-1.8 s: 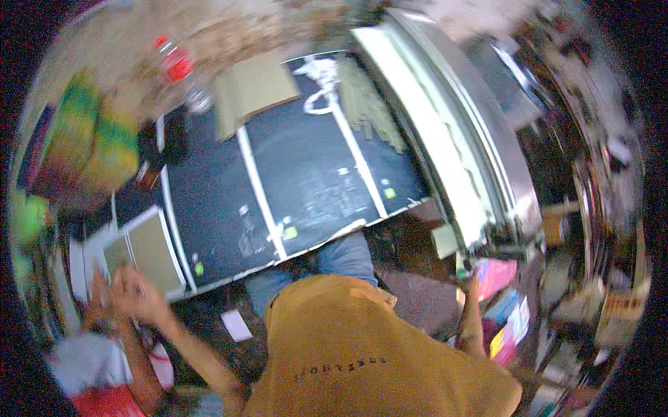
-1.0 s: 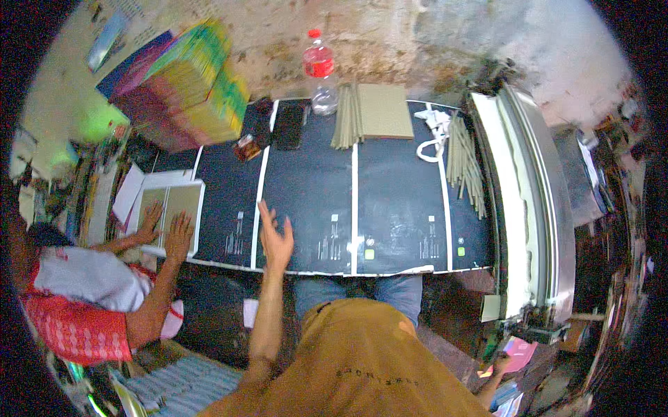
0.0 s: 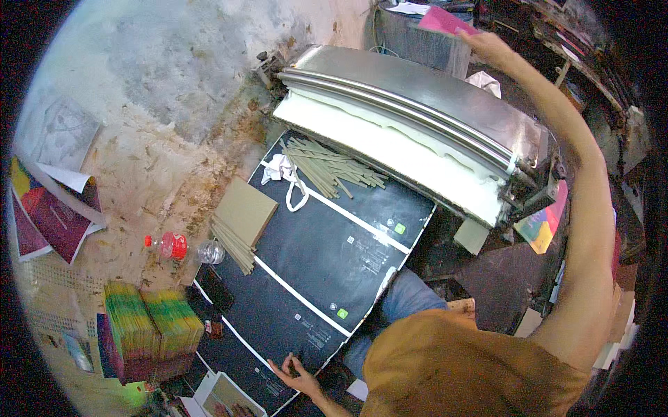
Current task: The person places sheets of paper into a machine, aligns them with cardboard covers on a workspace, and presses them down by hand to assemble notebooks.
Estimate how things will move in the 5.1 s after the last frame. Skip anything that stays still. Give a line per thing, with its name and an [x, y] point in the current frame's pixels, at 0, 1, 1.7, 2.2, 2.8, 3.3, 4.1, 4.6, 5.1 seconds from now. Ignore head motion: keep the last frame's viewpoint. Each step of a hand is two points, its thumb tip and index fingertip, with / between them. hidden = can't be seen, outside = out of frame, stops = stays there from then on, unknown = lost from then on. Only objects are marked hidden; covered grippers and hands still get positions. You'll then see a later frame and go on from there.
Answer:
colorful cover sheet with white back: [447, 23] [409, 77] [397, 119] [319, 222] [305, 297] [325, 290] stops
grey cardboard cover board: [246, 211] [246, 211] [246, 211] [246, 211] [246, 211] [246, 211] [237, 210] [236, 223] [272, 286]
left hand: [293, 359]/[267, 359] [387, 133]/[386, 137] [373, 152]/[380, 164] [262, 251]/[265, 260] [323, 354]/[316, 354] [274, 259]/[266, 254] [252, 230]/[243, 231] [215, 220]/[210, 222] [260, 323]/[248, 310]
right hand: [470, 43]/[458, 31] [421, 105]/[407, 88] [370, 87]/[351, 75] [284, 112]/[271, 109] [386, 258]/[370, 252] [408, 269]/[383, 249] [402, 271]/[392, 252] [377, 238]/[357, 218] [310, 286]/[315, 281]

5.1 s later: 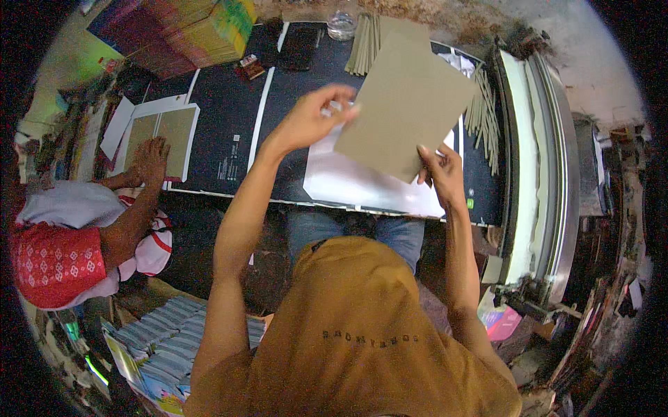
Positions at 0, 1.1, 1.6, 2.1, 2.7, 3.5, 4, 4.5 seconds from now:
grey cardboard cover board: [405, 108] [352, 152] stops
left hand: [353, 111]/[353, 91] [321, 169]/[314, 159] [319, 168]/[309, 159] [316, 167]/[307, 159] [313, 169]/[302, 153] [363, 164]/[364, 139] stops
right hand: [420, 149]/[419, 151] [372, 171]/[388, 161] [370, 172]/[389, 155] [370, 172]/[387, 156] [368, 171]/[385, 155] [406, 196]/[419, 168] stops

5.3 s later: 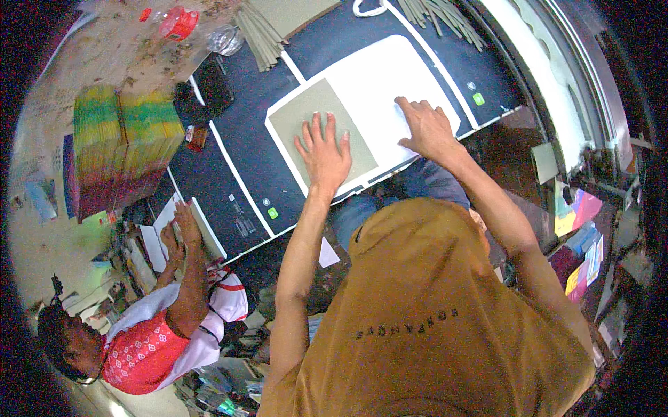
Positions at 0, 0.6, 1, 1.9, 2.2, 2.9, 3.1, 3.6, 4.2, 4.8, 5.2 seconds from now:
thin cardboard spine strip: hidden hidden [244, 66] [358, 118] stops
grey cardboard cover board: [297, 15] [297, 15] [297, 15] [297, 15] [297, 15] [297, 15] [297, 15] [297, 15] [297, 15] [297, 15] [304, 2]
left hand: [346, 137]/[330, 115] [270, 61]/[263, 65] [232, 81]/[230, 80] [361, 117]/[342, 90] [363, 120]/[344, 92] [366, 119]/[346, 90] [365, 120]/[346, 91] [367, 122]/[343, 91] [381, 141]/[352, 101] [375, 130]/[347, 89] [312, 23]/[292, 14]
right hand: [407, 142]/[402, 102] [424, 149]/[434, 114] [407, 114]/[414, 81] [370, 141]/[378, 150] [368, 143]/[376, 151] [413, 158]/[418, 166] [404, 160]/[410, 162] [397, 170]/[393, 161] [419, 154]/[413, 126] [420, 153]/[419, 121] [460, 168]/[469, 144]

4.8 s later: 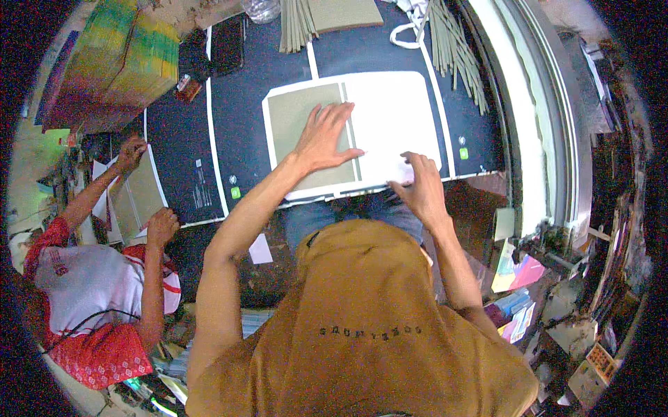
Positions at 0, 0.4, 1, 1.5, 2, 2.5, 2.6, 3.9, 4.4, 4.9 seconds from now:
grey cardboard cover board: [345, 14] [347, 5] [391, 35] [446, 130] [429, 125] [394, 125] stops
left hand: [360, 148]/[349, 101] [341, 28]/[328, 12] outside [358, 153]/[345, 113] [359, 167]/[349, 120] [367, 162]/[355, 119] stops
right hand: [395, 182]/[405, 153] [427, 206]/[442, 187] [470, 108]/[498, 86] [480, 134]/[478, 130] [463, 126]/[464, 122] [429, 114]/[435, 111] [428, 114]/[433, 110] [374, 120]/[392, 95] stops

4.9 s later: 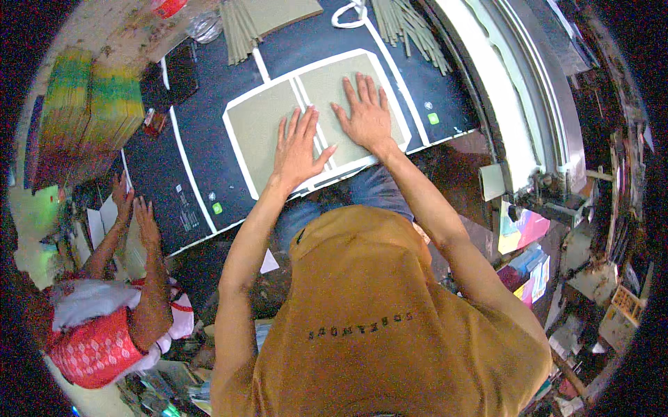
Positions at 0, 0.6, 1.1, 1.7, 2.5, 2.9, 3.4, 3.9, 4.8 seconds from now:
left hand: [333, 147]/[315, 110] [332, 146]/[314, 111] [320, 142]/[302, 107] [321, 146]/[303, 108] [326, 153]/[302, 108] [292, 128]/[274, 109] [291, 125]/[270, 108] [294, 130]/[273, 112] [274, 134]/[250, 117]
right hand: [335, 107]/[348, 78] [334, 105]/[346, 78] [323, 99]/[338, 69] [322, 101]/[336, 70] [322, 100]/[337, 70] [317, 102]/[316, 76] [320, 103]/[316, 78] [336, 113]/[342, 84] [319, 109]/[328, 81]

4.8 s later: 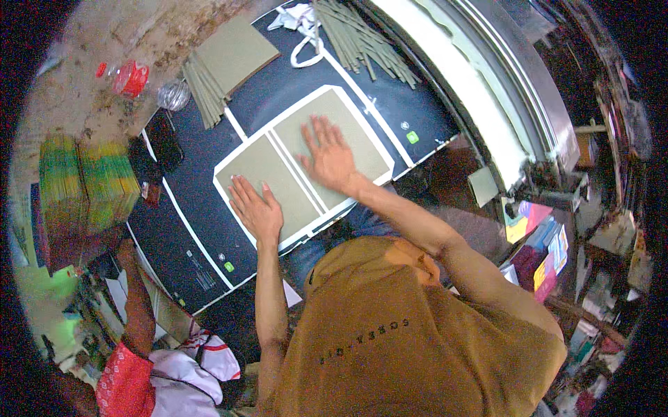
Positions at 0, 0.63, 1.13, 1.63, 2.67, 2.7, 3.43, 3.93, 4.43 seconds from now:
colorful cover sheet with white back: [301, 170] [301, 170] [298, 169] [307, 187] [197, 257] [196, 259] [205, 246] [199, 244] [210, 250]
grey cardboard cover board: [265, 190] [265, 190] [264, 198] [281, 225] [175, 278] [176, 280] [180, 267] [177, 263] [191, 271]
thin cardboard spine strip: [297, 172] [297, 172] [295, 174] [308, 190] [192, 261] [192, 264] [201, 249] [194, 246] [204, 257]
grey cardboard cover board: [333, 148] [333, 148] [331, 147] [332, 149] [216, 239] [216, 241] [231, 225] [221, 227] [223, 232]
left hand: [265, 187]/[239, 175] [271, 194]/[248, 180] [203, 243]/[211, 214] [266, 274]/[287, 258] [256, 235]/[236, 224] [271, 233]/[251, 221] [225, 221]/[199, 233] [208, 247]/[197, 247] [260, 236]/[261, 225]
right hand: [301, 154]/[302, 125] [324, 138]/[331, 158] [269, 158]/[274, 147] [228, 194]/[233, 178] [401, 209]/[399, 204] [409, 213]/[407, 208] [220, 196]/[209, 169] [328, 222]/[329, 204] [500, 209]/[515, 206]

